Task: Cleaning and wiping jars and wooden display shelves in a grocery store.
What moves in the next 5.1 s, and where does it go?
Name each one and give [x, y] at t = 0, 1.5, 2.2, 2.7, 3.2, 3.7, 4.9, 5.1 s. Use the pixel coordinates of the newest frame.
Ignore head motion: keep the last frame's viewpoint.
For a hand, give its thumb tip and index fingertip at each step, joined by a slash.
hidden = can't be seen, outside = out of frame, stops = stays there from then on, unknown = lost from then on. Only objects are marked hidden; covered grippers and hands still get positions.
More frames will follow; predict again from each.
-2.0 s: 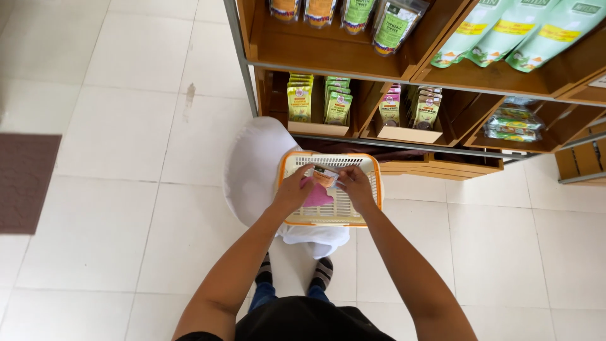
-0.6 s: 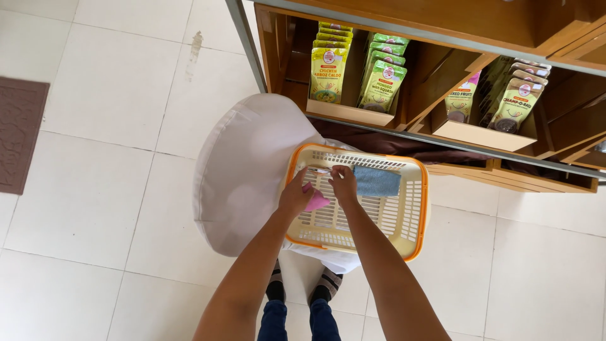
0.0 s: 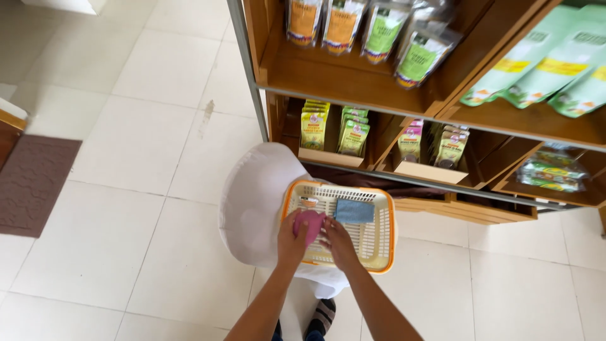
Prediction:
pink cleaning cloth: [309, 225] [379, 292] [297, 137] [286, 91] [280, 101] [306, 132] [304, 239] [304, 234]
orange-label spice pouch: [303, 19] [303, 19] [303, 19] [303, 19] [296, 27] [331, 105] [312, 220] [311, 214]
left hand: [305, 224]/[298, 210] [401, 286]/[395, 265] [293, 110]/[294, 105] [285, 66]/[281, 55] [278, 75]/[273, 66] [299, 105]/[297, 91] [299, 220]/[298, 209] [303, 218]/[297, 202]
right hand: [327, 221]/[322, 219] [392, 278]/[389, 264] [324, 112]/[328, 104] [306, 25]/outside [307, 9]/[310, 11] [356, 87]/[352, 89] [327, 214]/[326, 215] [324, 208]/[323, 210]

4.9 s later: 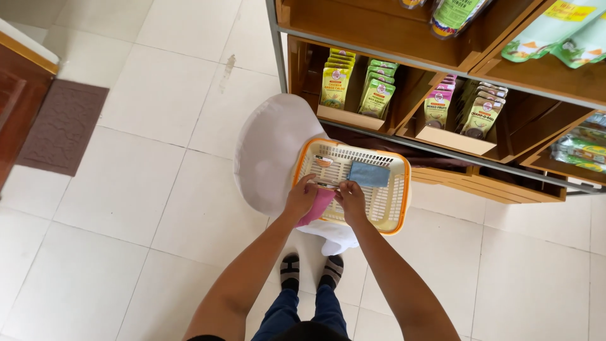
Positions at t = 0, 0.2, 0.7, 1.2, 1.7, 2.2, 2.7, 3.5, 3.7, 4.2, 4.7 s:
pink cleaning cloth: [317, 206] [318, 200] [316, 187] [311, 202] [340, 183] [355, 166] [360, 138] outside outside outside [353, 70]
orange-label spice pouch: [327, 188] [326, 181] [323, 168] stops
orange-label spice pouch: outside outside outside outside outside outside outside outside outside outside [382, 47]
left hand: [314, 186]/[314, 175] [318, 184]/[313, 167] [318, 172]/[308, 155] [310, 183]/[311, 177] [338, 154]/[342, 151] [355, 125]/[357, 127] [356, 94]/[360, 95] outside outside outside [350, 24]/[353, 24]
right hand: [342, 182]/[341, 183] [340, 176]/[339, 177] [333, 164]/[332, 165] [348, 160]/[347, 158] [370, 128]/[364, 123] [420, 96]/[415, 88] [422, 74]/[415, 64] outside outside outside [404, 40]/[400, 34]

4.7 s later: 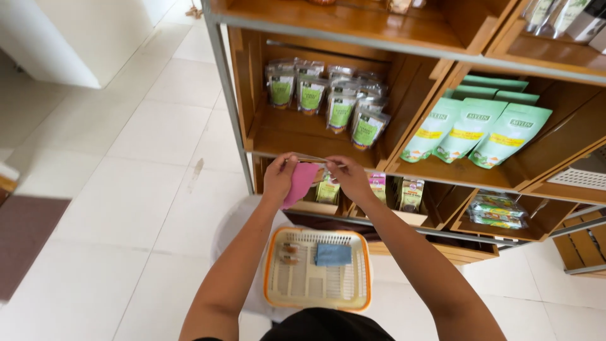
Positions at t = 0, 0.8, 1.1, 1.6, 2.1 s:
pink cleaning cloth: [300, 183] [298, 291] [286, 293] [283, 294] [272, 304]
orange-label spice pouch: [315, 170] [314, 275] [294, 272] [286, 265] [285, 270]
left hand: [295, 158]/[296, 156] [291, 267]/[293, 266] [281, 271]/[284, 267] [278, 275]/[272, 264] [269, 284]/[268, 276]
right hand: [328, 165]/[326, 160] [319, 268]/[317, 267] [306, 274]/[304, 274] [299, 270]/[298, 268] [295, 273]/[294, 270]

